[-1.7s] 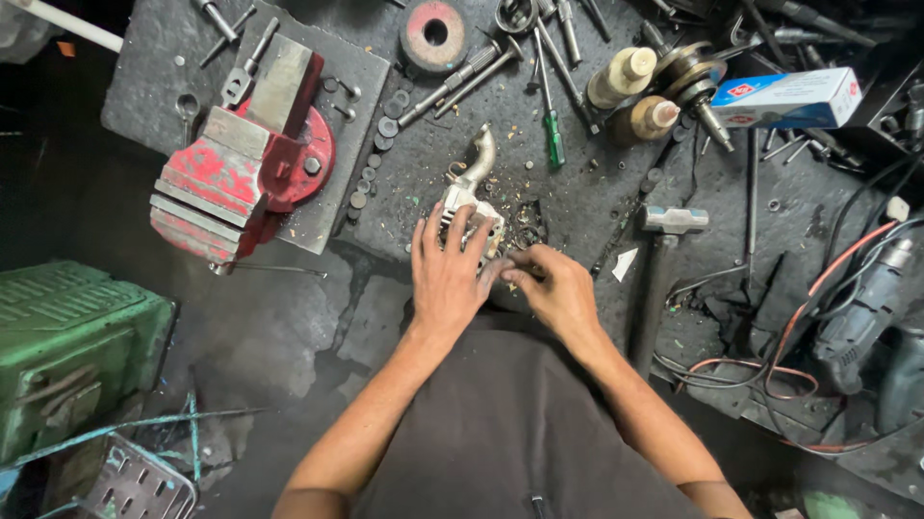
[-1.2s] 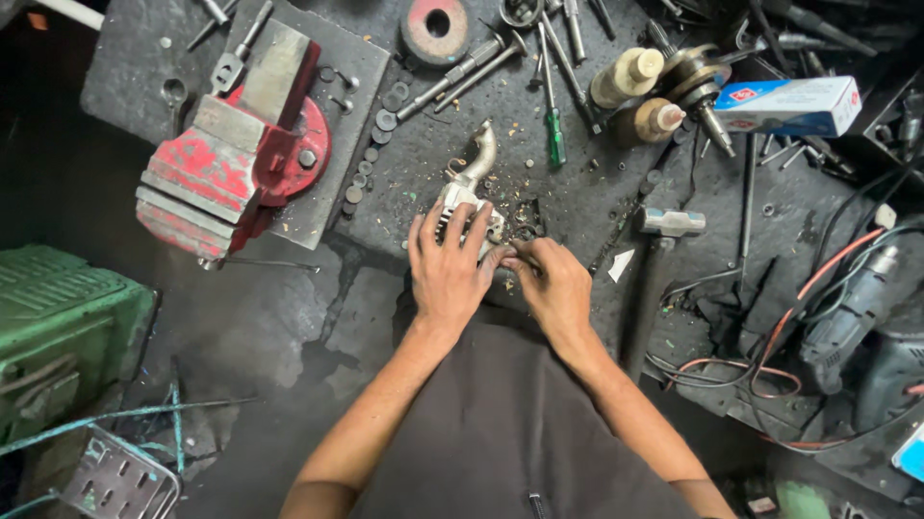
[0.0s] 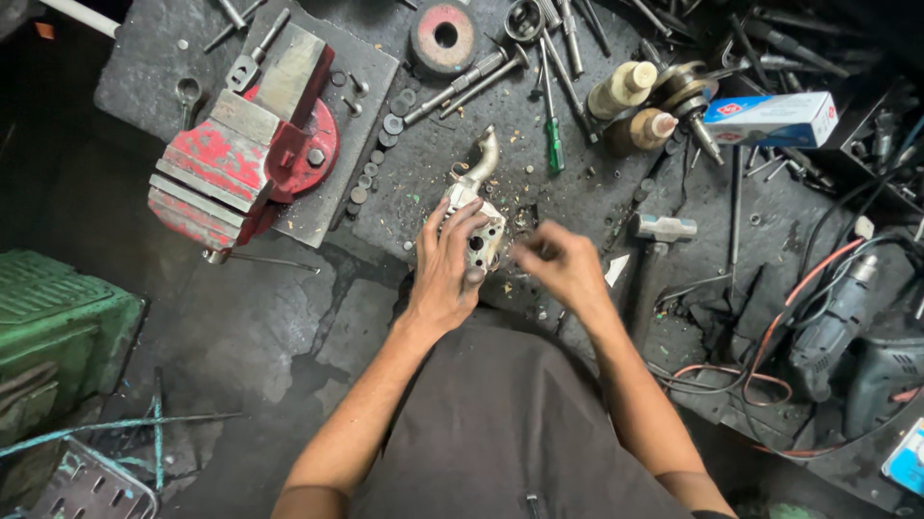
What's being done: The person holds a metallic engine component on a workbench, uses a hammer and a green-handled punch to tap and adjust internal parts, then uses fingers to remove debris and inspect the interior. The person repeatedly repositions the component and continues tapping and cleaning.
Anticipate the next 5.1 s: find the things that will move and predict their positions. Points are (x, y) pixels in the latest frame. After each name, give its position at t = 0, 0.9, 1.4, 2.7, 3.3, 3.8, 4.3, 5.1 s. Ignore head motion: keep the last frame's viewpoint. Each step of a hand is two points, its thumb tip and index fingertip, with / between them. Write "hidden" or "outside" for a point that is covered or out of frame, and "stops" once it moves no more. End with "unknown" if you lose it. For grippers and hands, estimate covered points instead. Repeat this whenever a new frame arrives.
left hand: (482, 267)/(481, 213) (482, 264)/(476, 211) (488, 257)/(475, 211) (482, 252)/(476, 212) (439, 275)/(477, 229) (427, 228)/(448, 215) (436, 223)/(447, 215) (442, 226)/(449, 217)
right hand: (520, 250)/(531, 245) (513, 257)/(529, 250) (511, 251)/(527, 246) (513, 255)/(528, 249) (507, 267)/(523, 263) (488, 275)/(501, 260) (488, 278)/(498, 259) (487, 270)/(492, 253)

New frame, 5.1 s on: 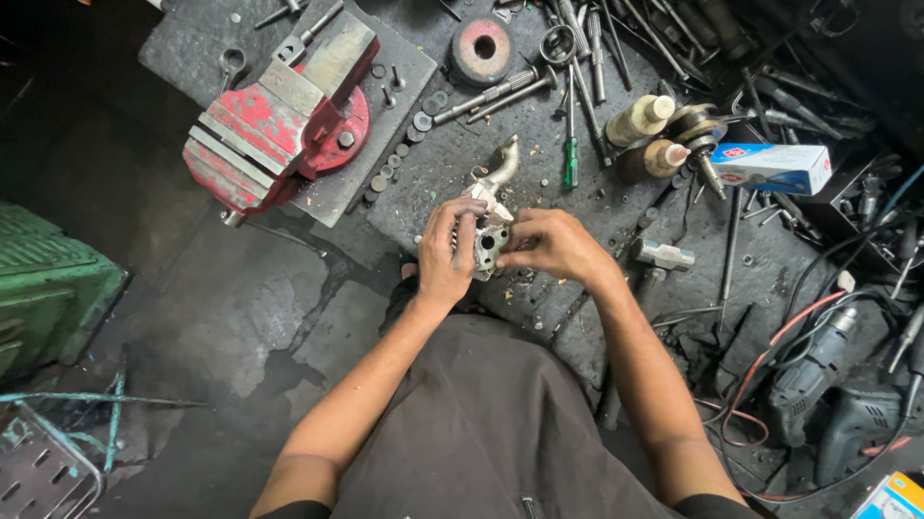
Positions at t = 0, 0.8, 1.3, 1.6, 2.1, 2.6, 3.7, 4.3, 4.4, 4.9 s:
small thin metal scraper: hidden hidden hidden hidden (497, 247) (511, 237) (507, 224) (511, 235) (508, 232) hidden
right hand: (501, 269)/(507, 254) (498, 255)/(511, 241) (506, 234)/(525, 227) (494, 265)/(509, 253) (501, 255)/(522, 245) (513, 244)/(530, 237) (520, 230)/(539, 226) (516, 240)/(538, 234) (513, 242)/(537, 235) (504, 249)/(519, 254)

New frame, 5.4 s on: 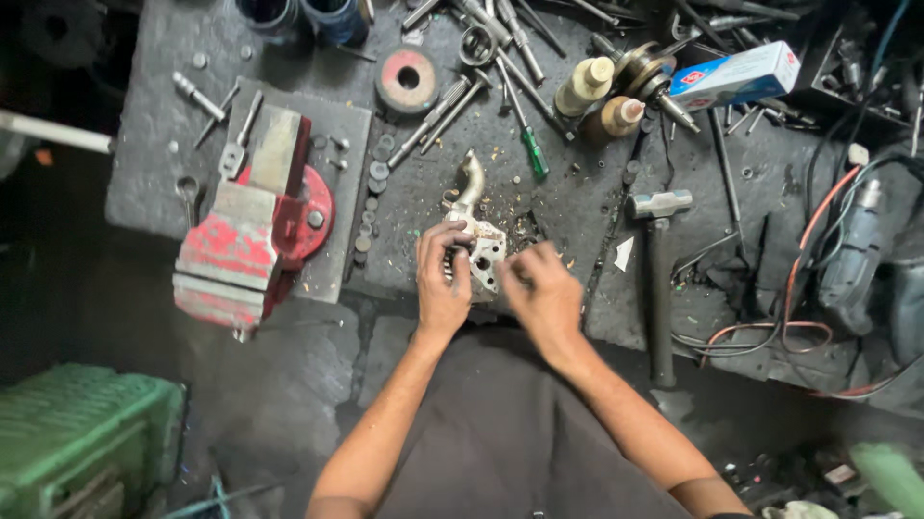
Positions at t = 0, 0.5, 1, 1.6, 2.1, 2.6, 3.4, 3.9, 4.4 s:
silver cylinder head with curved pipe: (475, 251) (467, 242) (459, 238) (463, 254) (458, 261) stops
left hand: (462, 250)/(465, 237) (456, 244)/(465, 235) (450, 242)/(442, 213) (451, 250)/(446, 228) (446, 257)/(406, 231) (443, 260)/(430, 242) (444, 261)/(439, 257) stops
right hand: (499, 265)/(513, 266) (479, 260)/(501, 264) (494, 238)/(513, 231) (496, 251)/(511, 237) (506, 242)/(526, 226) (483, 245)/(496, 225) (504, 238)/(516, 213) stops

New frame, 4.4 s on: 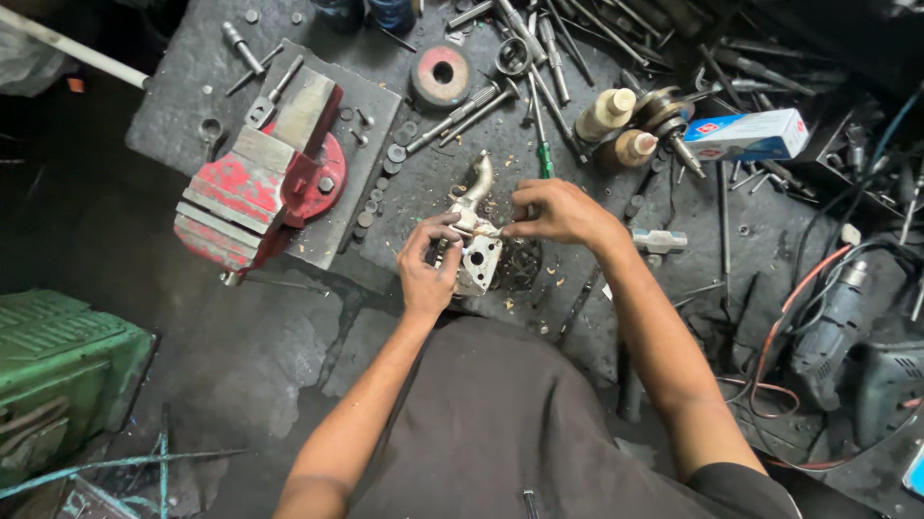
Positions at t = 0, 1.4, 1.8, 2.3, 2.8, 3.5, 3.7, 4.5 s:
silver cylinder head with curved pipe: (471, 247) (480, 281) (482, 279) (478, 272) (478, 257) stops
left hand: (457, 242)/(454, 238) (484, 279)/(468, 239) (485, 276)/(473, 245) (482, 269)/(470, 243) (487, 258)/(473, 222) (466, 232)/(474, 219) stops
right hand: (513, 236)/(531, 215) (492, 269)/(494, 245) (498, 268)/(509, 249) (500, 262)/(510, 242) (501, 241)/(495, 216) (499, 233)/(515, 217) (494, 228)/(503, 208) (510, 253)/(533, 242)

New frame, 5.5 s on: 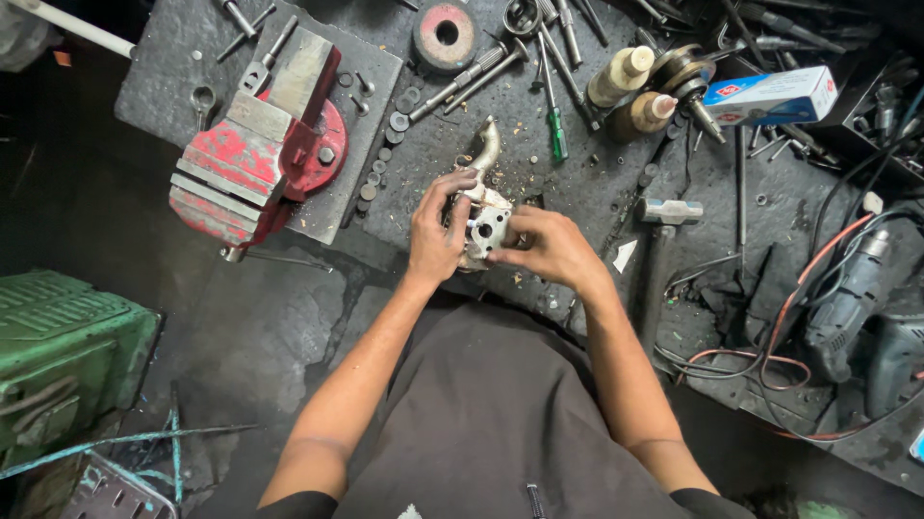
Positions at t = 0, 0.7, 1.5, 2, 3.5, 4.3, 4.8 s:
silver cylinder head with curved pipe: (479, 223) (476, 216) (470, 210) (489, 201) stops
small thin metal scraper: hidden (500, 266) (510, 251) (515, 241) (508, 231) (509, 237) (524, 214)
left hand: (467, 199)/(470, 185) (462, 208)/(463, 191) (479, 224)/(473, 209) (503, 253)/(476, 178) (493, 246)/(465, 179) stops
right hand: (493, 254)/(513, 241) (506, 274)/(516, 268) (540, 233)/(548, 234) (528, 249)/(538, 246) (516, 238)/(530, 233) (516, 242)/(526, 238) (526, 235)/(536, 231)

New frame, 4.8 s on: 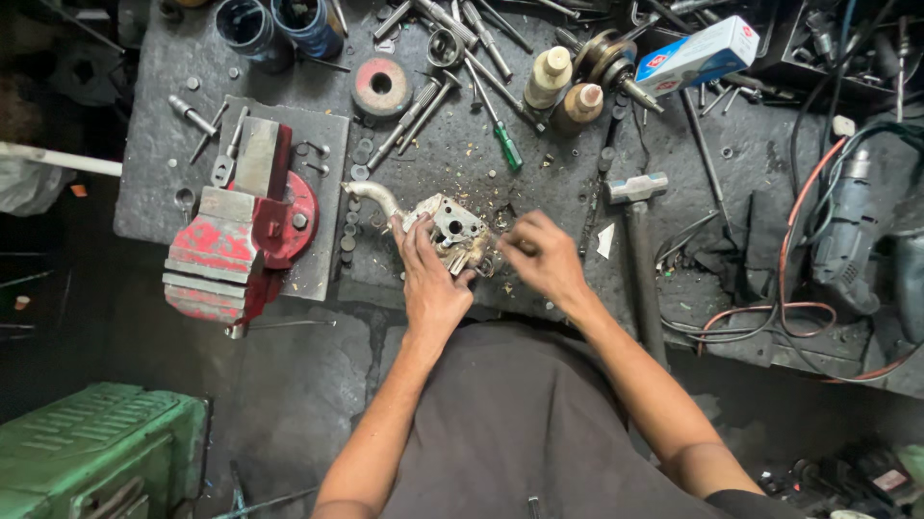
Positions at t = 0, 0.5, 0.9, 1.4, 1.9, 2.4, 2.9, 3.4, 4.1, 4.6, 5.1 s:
silver cylinder head with curved pipe: (448, 235) (447, 241) (445, 236) (448, 234) (448, 236) (452, 232) (427, 249) (433, 255) (552, 247) (556, 250) (473, 227)
small thin metal scraper: (491, 235) (485, 258) (481, 256) (482, 255) (478, 248) hidden hidden hidden (576, 218) (588, 229) (573, 229)
left hand: (470, 275)/(422, 222) (471, 272)/(423, 220) (472, 273)/(422, 222) (474, 271)/(424, 220) (473, 272)/(428, 222) (460, 269)/(415, 224) (354, 216)/(365, 206) (356, 218)/(372, 215) (556, 248)/(536, 206) (569, 248)/(546, 210) (486, 304)/(482, 286)
right hand: (498, 254)/(507, 247) (491, 263)/(496, 256) (491, 258)/(500, 253) (496, 254)/(504, 249) (481, 254)/(494, 248) (495, 255)/(507, 249) (522, 240)/(527, 230) (503, 274)/(510, 258) (585, 230)/(587, 228) (594, 241)/(592, 238) (583, 239)/(582, 236)

